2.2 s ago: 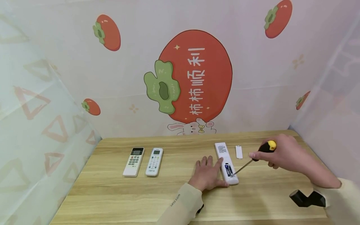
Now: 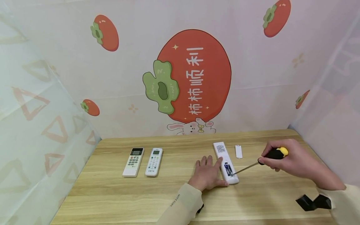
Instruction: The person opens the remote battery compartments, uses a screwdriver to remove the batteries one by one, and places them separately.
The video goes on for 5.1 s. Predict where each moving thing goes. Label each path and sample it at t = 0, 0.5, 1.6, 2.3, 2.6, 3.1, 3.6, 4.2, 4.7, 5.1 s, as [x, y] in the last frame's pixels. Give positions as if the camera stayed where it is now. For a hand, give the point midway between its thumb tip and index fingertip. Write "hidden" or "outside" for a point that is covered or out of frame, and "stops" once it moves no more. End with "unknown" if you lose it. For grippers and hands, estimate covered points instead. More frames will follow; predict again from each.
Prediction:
black and yellow screwdriver: [264, 159] [265, 162] [264, 161] [266, 158] [265, 154] [262, 151] [252, 150] [251, 150] [248, 146] [246, 141]
dark blue battery: [229, 169] [230, 169] [209, 134] stops
right hand: [260, 162] [261, 167] [261, 166] [263, 162] [263, 157] [259, 153] [250, 152] [248, 151] [244, 149] [242, 144]

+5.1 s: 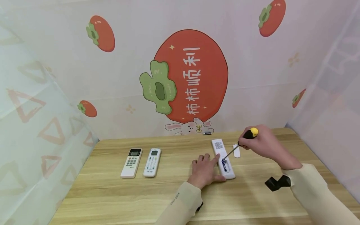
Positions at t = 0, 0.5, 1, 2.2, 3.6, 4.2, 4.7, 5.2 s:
black and yellow screwdriver: [243, 140] [237, 134] [233, 134] [231, 128] [228, 137] [227, 133] [228, 130] [230, 128]
right hand: [239, 143] [233, 135] [228, 135] [226, 127] [223, 138] [222, 133] [224, 129] [226, 127]

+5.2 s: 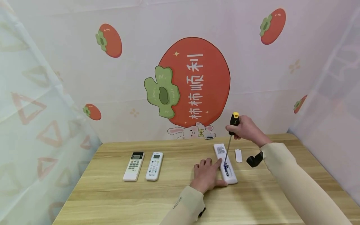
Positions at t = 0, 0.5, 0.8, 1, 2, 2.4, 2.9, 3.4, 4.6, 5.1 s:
black and yellow screwdriver: [232, 133] [228, 138] [228, 141] [230, 143] [243, 153] [246, 156] [246, 152] [244, 150] [236, 141] [239, 145]
right hand: [228, 131] [222, 140] [221, 143] [223, 144] [235, 155] [238, 159] [238, 155] [236, 151] [228, 142] [231, 146]

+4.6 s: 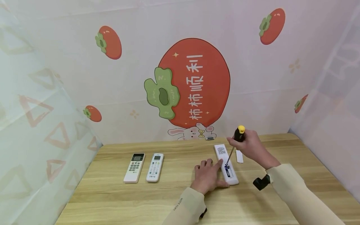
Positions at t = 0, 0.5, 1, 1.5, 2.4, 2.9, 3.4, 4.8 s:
black and yellow screwdriver: [236, 141] [240, 145] [238, 144] [236, 140] [240, 145] [244, 143] [242, 141] [229, 136]
right hand: [229, 142] [232, 146] [231, 145] [229, 141] [231, 146] [236, 145] [234, 142] [223, 138]

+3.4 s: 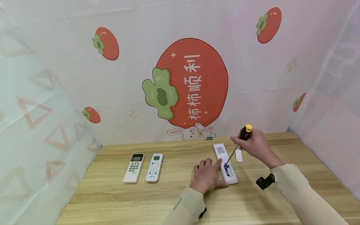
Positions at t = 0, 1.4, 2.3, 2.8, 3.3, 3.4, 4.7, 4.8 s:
black and yellow screwdriver: [241, 140] [228, 135] [238, 135] [236, 135] [235, 136] [236, 137] [239, 140] [240, 140]
dark blue battery: [227, 171] [227, 171] [227, 171] [222, 156] [190, 141] stops
right hand: [233, 141] [222, 137] [231, 137] [230, 135] [229, 136] [229, 137] [231, 140] [232, 140]

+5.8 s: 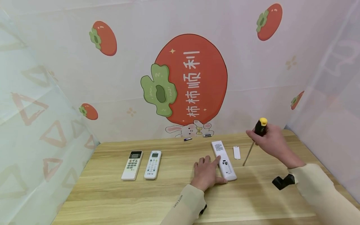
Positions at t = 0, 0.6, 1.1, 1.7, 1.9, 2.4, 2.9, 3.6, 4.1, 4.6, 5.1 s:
black and yellow screwdriver: [256, 136] [263, 143] [265, 149] [265, 155] [264, 156] [264, 159] stops
right hand: [249, 136] [257, 140] [259, 145] [259, 153] [258, 155] [258, 158] [258, 159] [257, 159] [257, 158] [249, 154] [230, 163]

